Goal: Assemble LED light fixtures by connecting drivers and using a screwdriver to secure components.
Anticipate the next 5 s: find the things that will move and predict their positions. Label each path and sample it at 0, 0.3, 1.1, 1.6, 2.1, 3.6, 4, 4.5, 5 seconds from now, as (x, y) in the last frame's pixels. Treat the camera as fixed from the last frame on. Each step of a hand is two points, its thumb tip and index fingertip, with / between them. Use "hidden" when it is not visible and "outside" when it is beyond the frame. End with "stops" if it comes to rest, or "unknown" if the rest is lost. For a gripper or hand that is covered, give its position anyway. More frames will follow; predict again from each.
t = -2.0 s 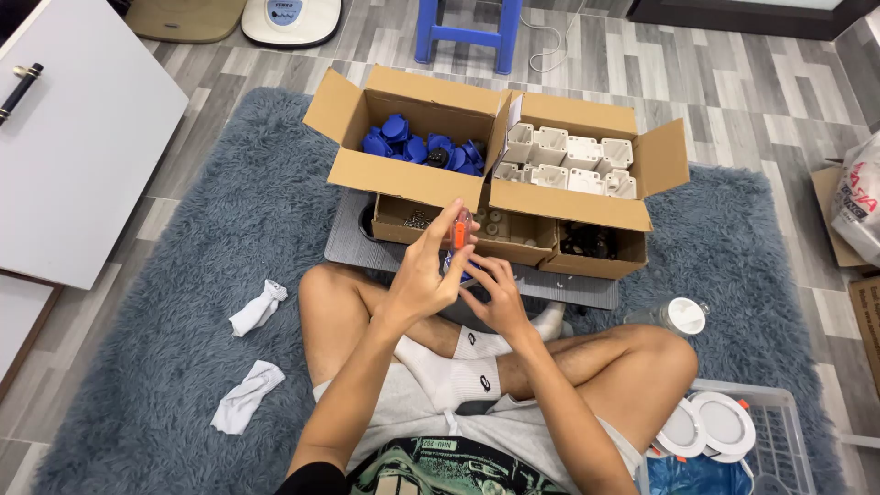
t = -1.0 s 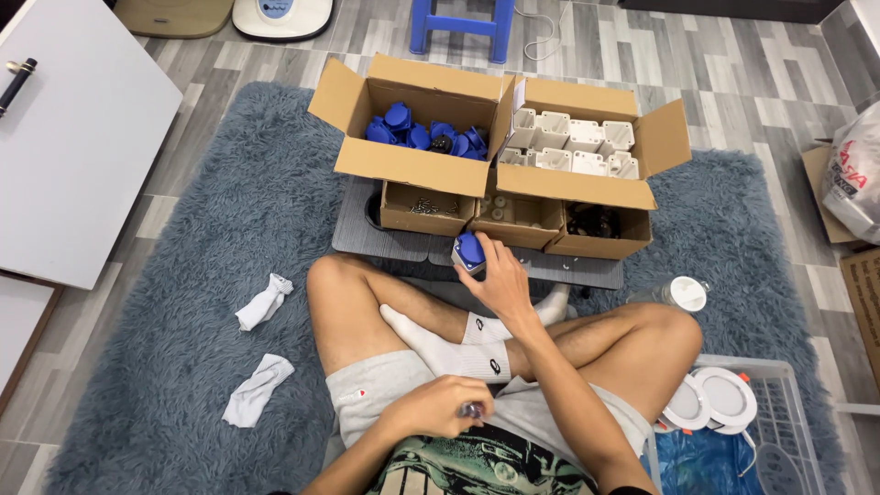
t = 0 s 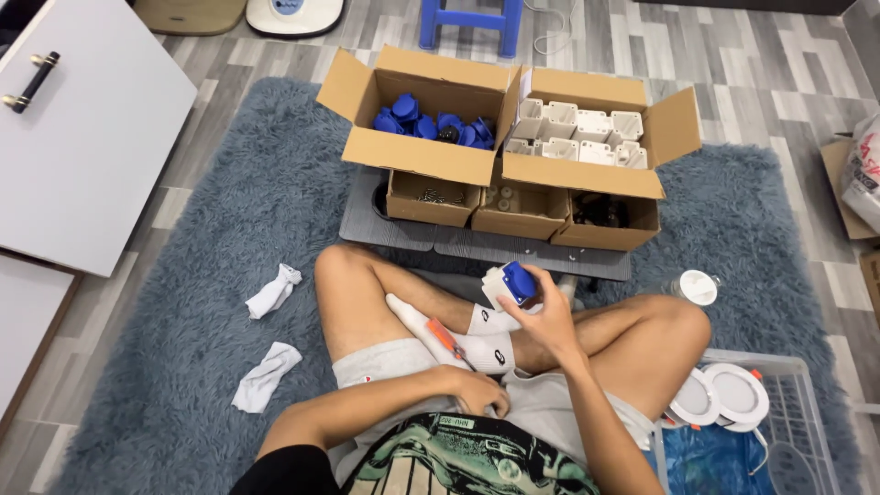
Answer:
assembled blue and white socket: (510, 286) (511, 289) (502, 289) (502, 285) (501, 291) (548, 386) (513, 405) (512, 396) (514, 396)
left hand: (486, 422)/(496, 418) (488, 413)/(495, 403) (491, 411)/(492, 406) (480, 404)/(494, 412) (499, 413)/(495, 403) (473, 406)/(483, 399) (489, 404)/(504, 370) (492, 429)/(498, 365) (495, 436)/(504, 370)
right hand: (503, 303)/(523, 268) (503, 306)/(523, 270) (498, 307)/(515, 269) (498, 305)/(514, 267) (497, 312)/(513, 273) (538, 416)/(551, 362) (514, 433)/(514, 389) (548, 420)/(538, 356) (527, 412)/(527, 366)

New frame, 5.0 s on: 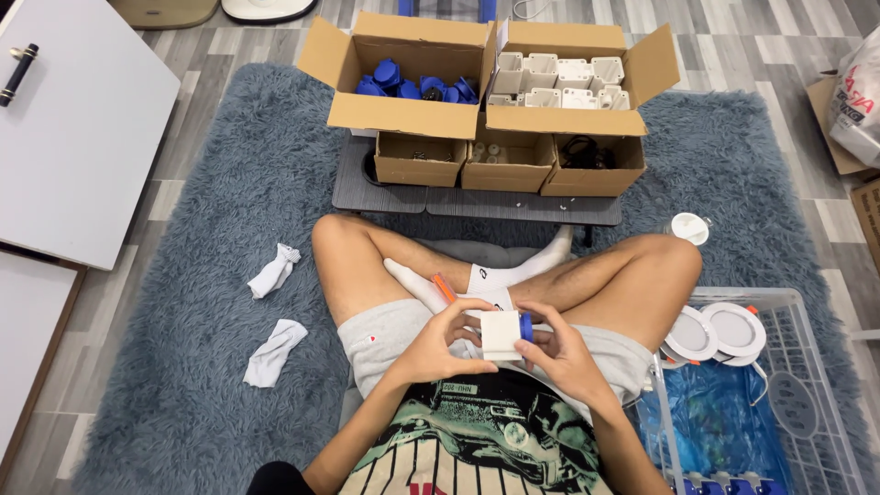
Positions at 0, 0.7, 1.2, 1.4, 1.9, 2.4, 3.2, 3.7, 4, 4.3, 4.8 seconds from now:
left hand: (489, 371)/(493, 310) (485, 347)/(488, 310) (488, 360)/(488, 303) (483, 342)/(490, 301) (485, 349)/(492, 304) (487, 367)/(493, 312) (484, 349)/(491, 306) (490, 366)/(496, 322) (488, 361)/(488, 299) (493, 358)/(493, 303) (485, 345)/(498, 308)
right hand: (518, 349)/(516, 307) (511, 362)/(516, 300) (514, 354)/(512, 308) (512, 362)/(508, 309) (510, 361)/(511, 313) (517, 356)/(516, 298) (499, 365)/(508, 308) (506, 349)/(508, 307) (505, 362)/(508, 313) (510, 367)/(515, 309) (511, 378)/(511, 336)

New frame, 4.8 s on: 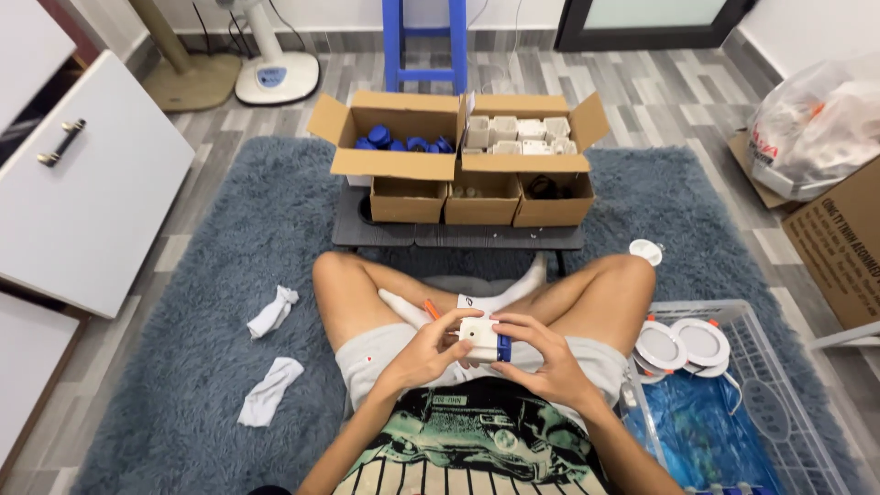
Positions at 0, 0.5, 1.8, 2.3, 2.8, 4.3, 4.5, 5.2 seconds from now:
assembled blue and white socket: (484, 340) (493, 332) (497, 328) (499, 327) (501, 331) (774, 461) (771, 483) outside
left hand: (472, 345)/(482, 314) (490, 377)/(491, 319) (491, 364)/(489, 313) (493, 361)/(491, 310) (491, 361)/(488, 313) (433, 320)/(431, 300) (434, 323)/(431, 304) (421, 494)/(446, 493)
right hand: (496, 370)/(493, 330) (504, 350)/(502, 305) (513, 354)/(510, 309) (507, 359)/(510, 309) (510, 360)/(510, 315) (776, 473)/(780, 447) outside/(780, 469) outside

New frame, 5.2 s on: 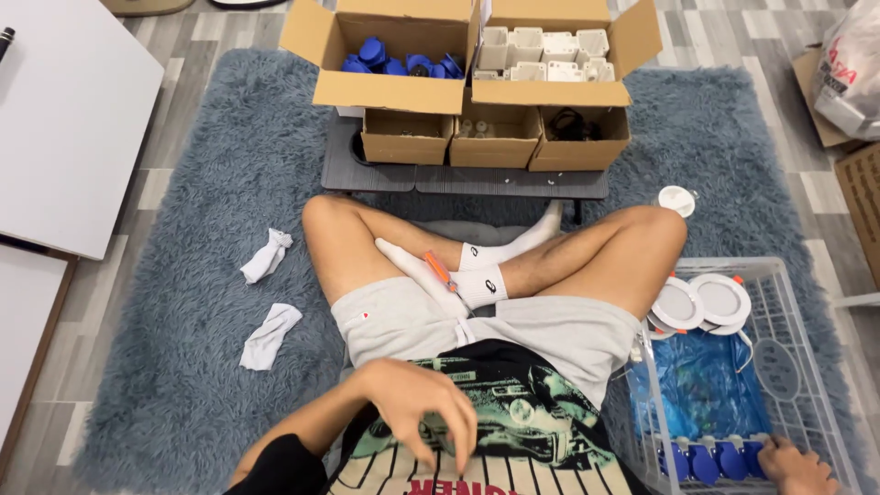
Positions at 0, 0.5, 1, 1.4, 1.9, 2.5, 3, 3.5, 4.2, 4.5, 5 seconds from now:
assembled blue and white socket: (759, 454) (776, 441) stops
blue socket cover with black terminal: hidden hidden hidden hidden (378, 66) (383, 26) (403, 133) (454, 165) (457, 170) stops
black rubber gasket: hidden hidden hidden hidden hidden hidden hidden hidden (562, 103) (572, 97) (522, 135)
left hand: (430, 469)/(457, 469) (447, 445)/(451, 434) (453, 174)/(455, 165) (397, 45)/(385, 11) (381, 55)/(375, 31) (417, 32)/outside (419, 118)/(420, 106) (462, 178)/(458, 135) (468, 180)/(458, 144) (468, 181)/(458, 144) (476, 160)/(465, 127)
right hand: (770, 436)/(783, 434) (701, 278)/(705, 263) (624, 199)/(636, 195) (623, 191)/(635, 192) (622, 187)/(633, 189) (595, 92)/(592, 86) (544, 112)/(566, 135) (546, 115)/(566, 119) (570, 96)/(563, 95) (578, 95)/(573, 85) (542, 133)/(537, 125)

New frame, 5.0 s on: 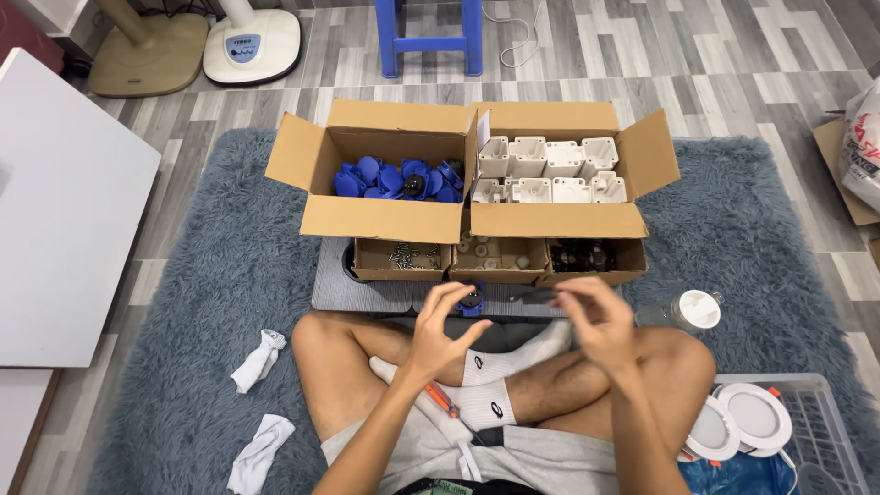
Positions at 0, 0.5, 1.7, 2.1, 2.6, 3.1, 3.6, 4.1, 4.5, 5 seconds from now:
black rubber gasket: (538, 296) (496, 327) (493, 339) (487, 330) (480, 316) (470, 295) (471, 291) (469, 297) (468, 294) (462, 296)
left hand: (488, 322)/(474, 288) (479, 328)/(486, 322) (480, 336)/(482, 333) (473, 337)/(474, 339) (463, 313)/(465, 314) (458, 299)/(462, 299) (460, 298)/(463, 301) (459, 304)/(460, 307) (468, 317)/(456, 303) (470, 317)/(447, 284)
right hand: (560, 294)/(554, 287) (505, 328)/(501, 309) (506, 334)/(501, 334) (506, 337)/(502, 334) (494, 313)/(492, 311) (485, 294)/(481, 292) (485, 294)/(480, 294) (487, 303)/(482, 303) stops

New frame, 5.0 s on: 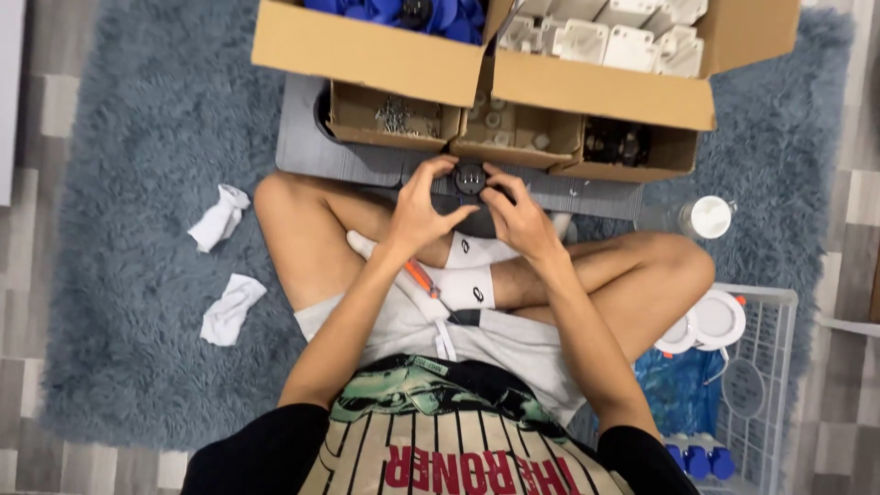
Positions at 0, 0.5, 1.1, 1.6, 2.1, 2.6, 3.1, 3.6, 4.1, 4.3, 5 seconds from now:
blue socket cover with black terminal: (470, 179) (472, 180) (482, 214) (479, 229) (465, 231) (450, 225) (433, 236) (425, 233) (426, 230) (429, 240) (470, 267)
black rubber gasket: (469, 183) (469, 183) (484, 213) (479, 234) (462, 234) (444, 227) (429, 241) (425, 241) (432, 237) hidden hidden
white plastic socket housing: (531, 5) (531, 5) (531, 5) (531, 5) (531, 5) (531, 5) outside (607, 7) (562, 209) (497, 258) (498, 279)
left hand: (474, 209)/(452, 167) (473, 206)/(452, 165) (481, 243)/(473, 203) (472, 251)/(473, 231) (449, 232)/(450, 215) (453, 268)/(443, 201) (434, 277)/(428, 215) (429, 271)/(427, 213) (426, 270)/(421, 211) (436, 284)/(427, 221) (469, 313)/(487, 256)
right hand: (490, 195)/(484, 195) (487, 193)/(483, 192) (502, 209)/(497, 204) (498, 229)/(494, 221) (481, 228)/(474, 222) (548, 122)/(544, 111) (554, 8)/outside (629, 28)/(625, 26) (564, 230)/(574, 196) (488, 290)/(508, 215) (481, 301)/(487, 242)

